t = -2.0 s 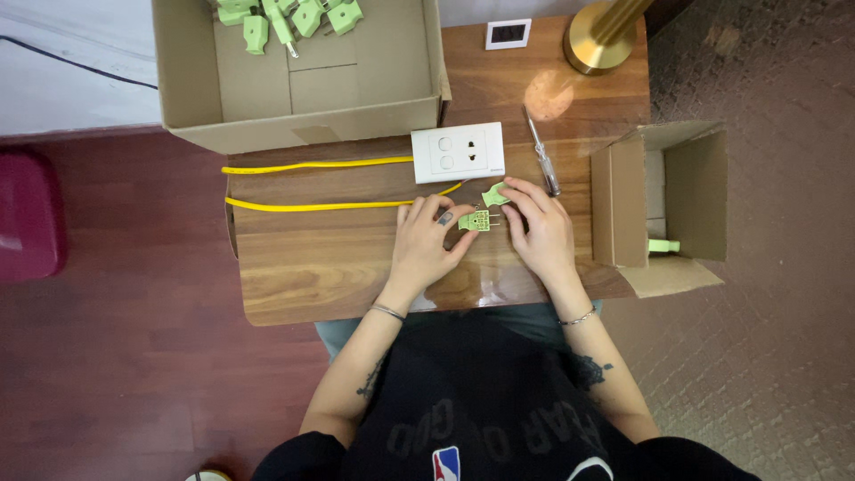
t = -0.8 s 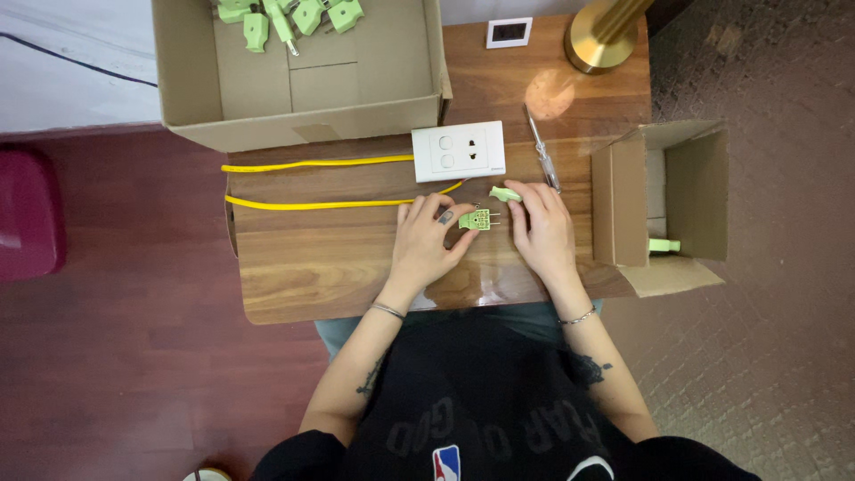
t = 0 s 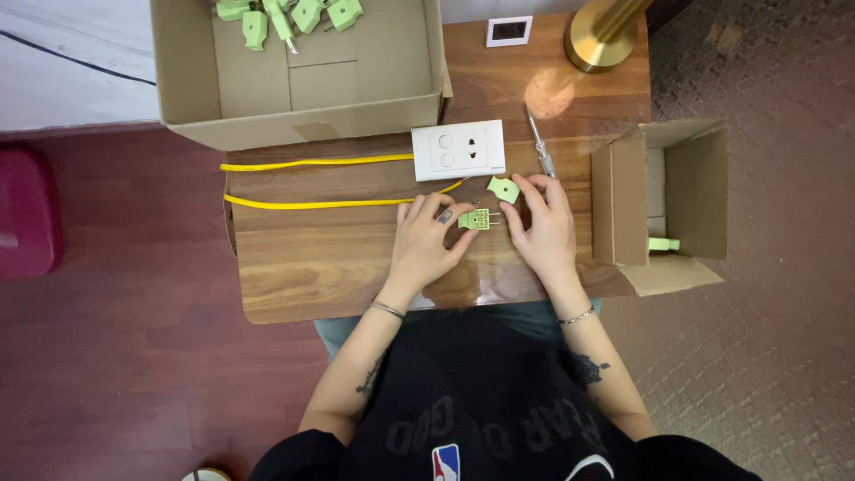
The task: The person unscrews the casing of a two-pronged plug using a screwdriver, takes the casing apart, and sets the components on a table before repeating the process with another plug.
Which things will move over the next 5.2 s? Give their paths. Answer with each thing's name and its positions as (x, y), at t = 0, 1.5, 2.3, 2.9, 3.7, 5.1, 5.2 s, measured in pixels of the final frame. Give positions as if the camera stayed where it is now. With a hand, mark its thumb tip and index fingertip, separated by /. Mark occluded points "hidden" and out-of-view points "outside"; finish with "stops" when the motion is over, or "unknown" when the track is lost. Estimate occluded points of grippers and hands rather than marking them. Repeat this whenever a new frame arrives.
green plug cover: (504, 188) (476, 219) stops
left hand: (473, 236)/(471, 212) (468, 239)/(470, 204) (467, 239)/(471, 208) (465, 237)/(470, 209) (473, 228)/(466, 217) (450, 222)/(455, 216) (450, 220)/(457, 208)
right hand: (504, 204)/(515, 180) (481, 232)/(480, 211) (480, 232)/(480, 211) (480, 231)/(479, 210) (481, 230)/(481, 210) (485, 229)/(486, 214) (485, 228)/(487, 213)

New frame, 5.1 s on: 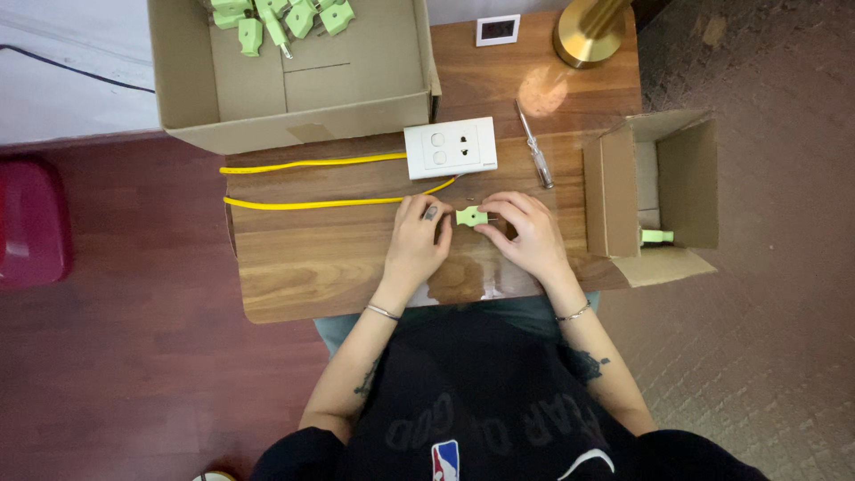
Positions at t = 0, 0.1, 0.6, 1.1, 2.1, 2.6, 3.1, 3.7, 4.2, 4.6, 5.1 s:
green two-pronged plug body: (472, 216) (471, 216) (472, 216) (469, 219) (475, 217) (474, 217) (472, 219) (473, 208) (459, 194) stops
green plug cover: (472, 215) (471, 214) (472, 214) (469, 217) (475, 217) (474, 215) (472, 218) (471, 207) (459, 194) stops
left hand: (445, 219)/(449, 213) (445, 217)/(451, 205) (448, 215)/(447, 212) (446, 219)/(446, 215) (469, 225)/(471, 217) (468, 229)/(466, 225) (457, 234)/(469, 223) (466, 223)/(471, 204) (458, 205)/(457, 194) stops
right hand: (479, 225)/(480, 210) (479, 224)/(480, 210) (478, 224)/(481, 209) (477, 226)/(479, 210) (477, 228)/(479, 208) (477, 226)/(478, 209) (477, 230)/(477, 208) (492, 217)/(494, 187) (492, 203)/(488, 195) (478, 202)/(476, 197) (478, 199)/(479, 199)

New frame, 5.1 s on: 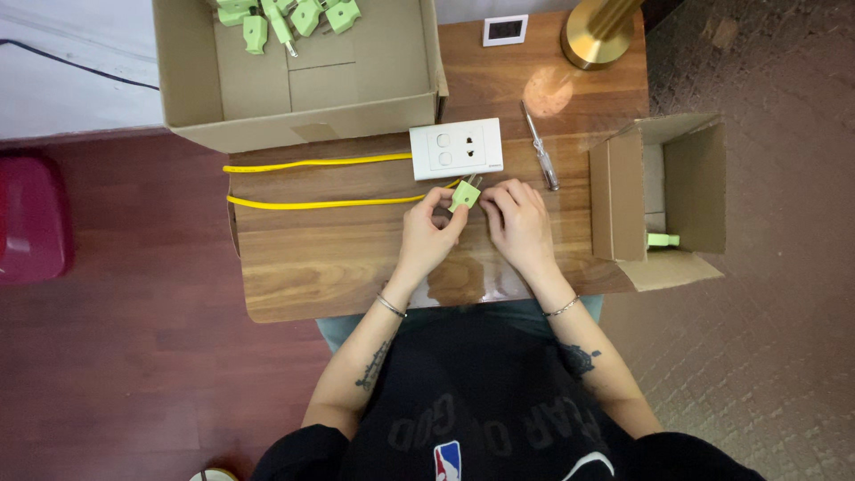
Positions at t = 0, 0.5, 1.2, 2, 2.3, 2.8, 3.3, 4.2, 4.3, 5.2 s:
clear-handled screwdriver: (541, 150) (541, 150) (541, 150) (543, 155) (552, 183) (508, 226) (504, 225) stops
right hand: (483, 202)/(483, 202) (481, 204)/(483, 205) (494, 200)/(499, 195) (544, 175)/(558, 173) (554, 194)/(566, 186) (516, 239)/(521, 232) (511, 239)/(515, 230) (510, 234)/(514, 214) (513, 231)/(516, 212) (506, 234)/(506, 222)

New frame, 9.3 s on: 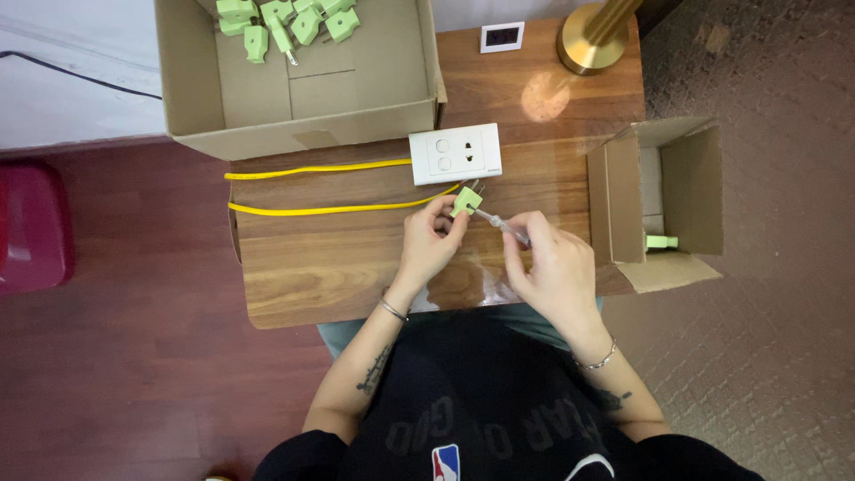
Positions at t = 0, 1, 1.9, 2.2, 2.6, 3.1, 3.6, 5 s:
clear-handled screwdriver: (501, 224) (501, 220) (500, 219) (518, 218) (544, 189) (534, 177) stops
left hand: (462, 215)/(462, 202) (463, 215)/(462, 202) (462, 216)/(462, 205) (461, 213)/(462, 203) (462, 211)/(461, 205) (463, 214)/(462, 205) (463, 215)/(462, 205) (665, 220)/(674, 229)
right hand: (508, 239)/(512, 229) (503, 232)/(508, 222) (500, 223)/(515, 222) (524, 221)/(531, 221) (549, 201)/(560, 200) (532, 189)/(545, 188) (526, 191)/(537, 180) (537, 182)/(546, 169)

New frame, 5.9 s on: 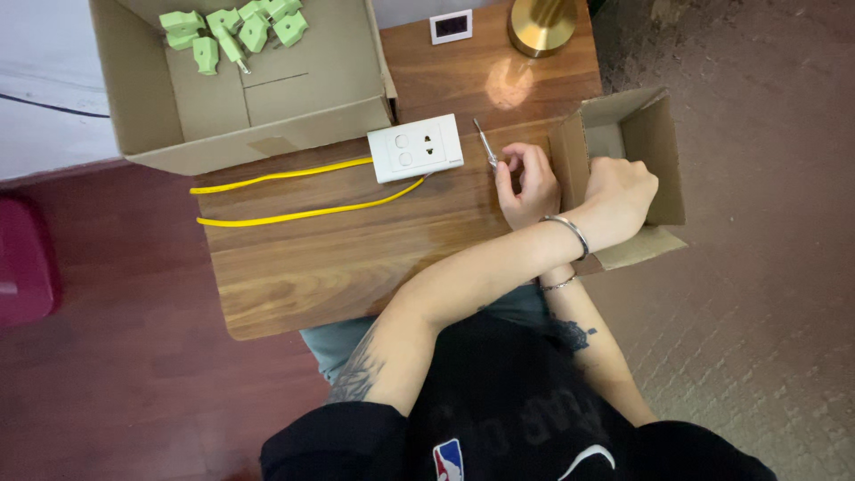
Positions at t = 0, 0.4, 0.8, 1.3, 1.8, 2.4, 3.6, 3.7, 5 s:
green two-pronged plug: (254, 33) (254, 33) hidden hidden hidden (388, 156) (436, 207) stops
left hand: (624, 199)/(624, 207) (614, 179)/(645, 165) (299, 25)/(306, 20) (268, 31)/(250, 20) (272, 19)/(258, 10) (381, 151)/(375, 144) (441, 220)/(434, 212) (442, 218)/(434, 205) (443, 218)/(435, 200)
right hand: (502, 165)/(505, 154) (501, 165)/(501, 152) (502, 166)/(502, 159) (501, 167)/(501, 160) (501, 165)/(500, 159) (498, 168)/(499, 159) (496, 168)/(497, 159) (497, 170)/(497, 159) (489, 177)/(501, 169)

